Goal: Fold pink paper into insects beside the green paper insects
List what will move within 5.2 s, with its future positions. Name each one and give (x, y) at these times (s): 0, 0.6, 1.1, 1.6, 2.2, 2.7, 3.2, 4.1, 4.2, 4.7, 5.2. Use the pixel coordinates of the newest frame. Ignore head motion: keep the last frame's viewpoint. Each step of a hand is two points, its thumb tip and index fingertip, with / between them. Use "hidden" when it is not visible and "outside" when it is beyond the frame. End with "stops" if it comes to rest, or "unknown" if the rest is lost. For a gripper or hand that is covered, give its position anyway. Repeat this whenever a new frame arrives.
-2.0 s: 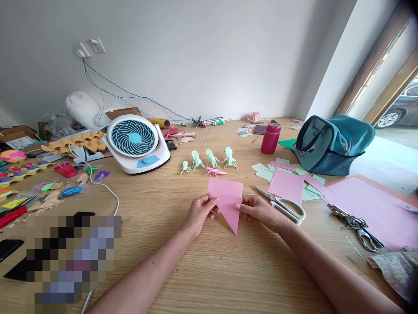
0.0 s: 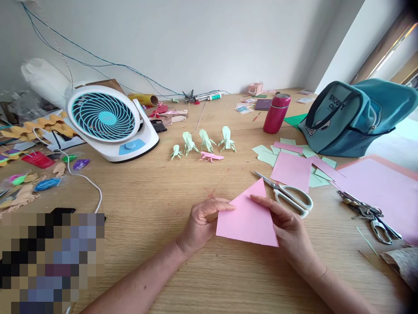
folded pink paper sheet: (249, 220) (243, 213) (247, 203) (249, 197) (248, 199) (246, 203) (241, 218) (238, 217) (238, 216) (237, 218) (239, 201)
left hand: (232, 219)/(237, 211) (228, 215)/(231, 209) (227, 216)/(227, 214) (229, 215)/(224, 216) (232, 213)/(222, 217) (237, 223)/(239, 210) (250, 240)/(247, 241) (255, 237)/(251, 237) (254, 236)/(249, 236) (239, 237)/(248, 234) (220, 194)/(238, 224)
right hand: (256, 218)/(250, 199) (251, 226)/(245, 216) (256, 217)/(251, 213) (259, 211)/(257, 216) (258, 207)/(265, 212) (259, 209)/(265, 201) (253, 219)/(256, 200) (251, 213)/(254, 222) (254, 210)/(255, 218) (261, 212)/(248, 203) (256, 215)/(259, 223)

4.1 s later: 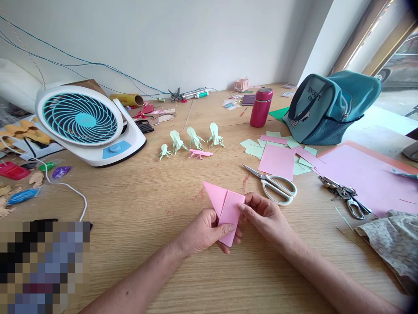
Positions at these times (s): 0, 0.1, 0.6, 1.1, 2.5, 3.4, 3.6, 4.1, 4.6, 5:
folded pink paper sheet: (226, 209) (226, 208) (225, 211) (227, 194) (228, 199) (230, 199) (230, 198) (234, 197) (239, 212) (238, 217)
left hand: (242, 226)/(240, 227) (241, 225)/(239, 227) (226, 228)/(237, 224) (207, 189)/(226, 216) (209, 191)/(205, 204) (219, 204)/(219, 202) (220, 205)/(222, 201) (216, 200)/(218, 191) (229, 216)/(235, 202) (232, 217)/(235, 208)
right hand: (237, 204)/(242, 212) (240, 201)/(242, 208) (247, 203)/(235, 195) (243, 206)/(246, 213) (231, 220)/(236, 227) (247, 204)/(245, 196) (245, 206)/(241, 194) (248, 203)/(251, 184) (244, 209)/(248, 187) (244, 212)/(248, 191)

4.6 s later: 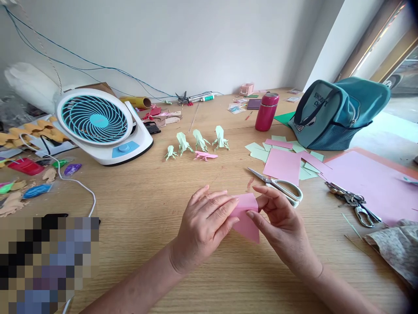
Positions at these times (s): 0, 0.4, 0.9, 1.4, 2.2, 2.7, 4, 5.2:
folded pink paper sheet: (244, 214) (244, 219) (243, 220) (244, 222) (245, 224) (244, 230) (242, 224) (242, 224)
left hand: (234, 217)/(241, 204) (237, 219)/(241, 210) (235, 216)/(242, 209) (234, 218)/(244, 209) (234, 217)/(245, 212) (237, 218)/(244, 217) (234, 214)/(240, 214) (232, 217)/(239, 211)
right hand: (250, 211)/(254, 189) (250, 214)/(254, 194) (250, 211)/(250, 207) (249, 211)/(250, 208) (249, 212)/(251, 213) (245, 218)/(249, 222) (248, 213)/(252, 219) (254, 212)/(254, 218)

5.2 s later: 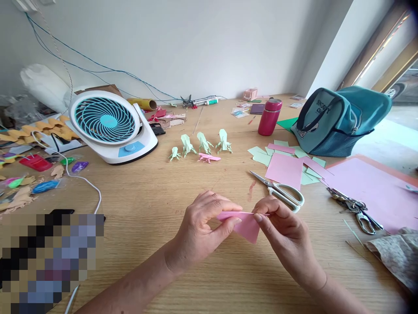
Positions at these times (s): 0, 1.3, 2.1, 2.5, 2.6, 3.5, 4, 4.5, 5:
left hand: (235, 217)/(242, 211) (236, 210)/(241, 206) (240, 213)/(247, 211) (243, 220)/(248, 216) (244, 220)/(248, 217) (244, 224)/(251, 217) (243, 224)/(252, 218) (242, 222)/(248, 221) (239, 218)/(243, 220)
right hand: (256, 214)/(256, 219) (252, 217)/(250, 219) (253, 222)/(247, 219) (253, 222)/(249, 225) (252, 221)/(249, 226) (249, 223)/(246, 228) (249, 223)/(246, 227) (247, 222)/(247, 231) (246, 220)/(243, 228)

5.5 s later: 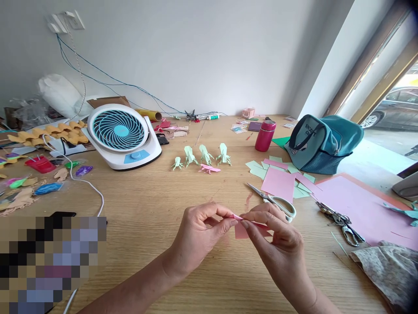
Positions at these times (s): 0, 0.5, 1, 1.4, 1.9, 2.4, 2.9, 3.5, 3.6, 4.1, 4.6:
left hand: (237, 220)/(237, 223) (233, 217)/(239, 219) (233, 216)/(241, 217) (233, 217)/(241, 217) (235, 220)/(244, 222) (234, 220)/(243, 221) (234, 221)/(245, 220) (236, 221)/(244, 221) (236, 222)/(244, 222) (237, 223)/(246, 225) (239, 225)/(246, 229)

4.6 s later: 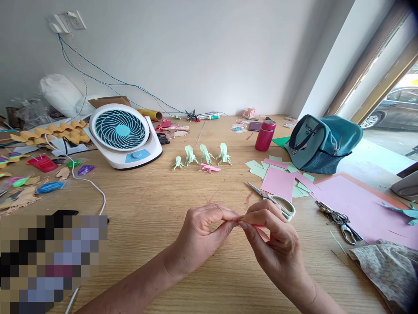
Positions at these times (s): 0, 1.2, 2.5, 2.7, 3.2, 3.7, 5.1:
folded pink paper sheet: (247, 226) (227, 225) (219, 234) (220, 234) (224, 231) (226, 232) (222, 251)
left hand: (238, 222)/(245, 227) (220, 195)/(218, 207) (222, 211)/(225, 200) (218, 214)/(223, 210) (228, 247)/(230, 217) (237, 260)/(239, 224) (226, 243)/(224, 232)
right hand: (245, 220)/(240, 226) (238, 219)/(237, 228) (243, 220)/(240, 221) (245, 242)/(238, 244) (258, 255)/(244, 247) (261, 254)/(241, 242) (261, 248)/(247, 247)

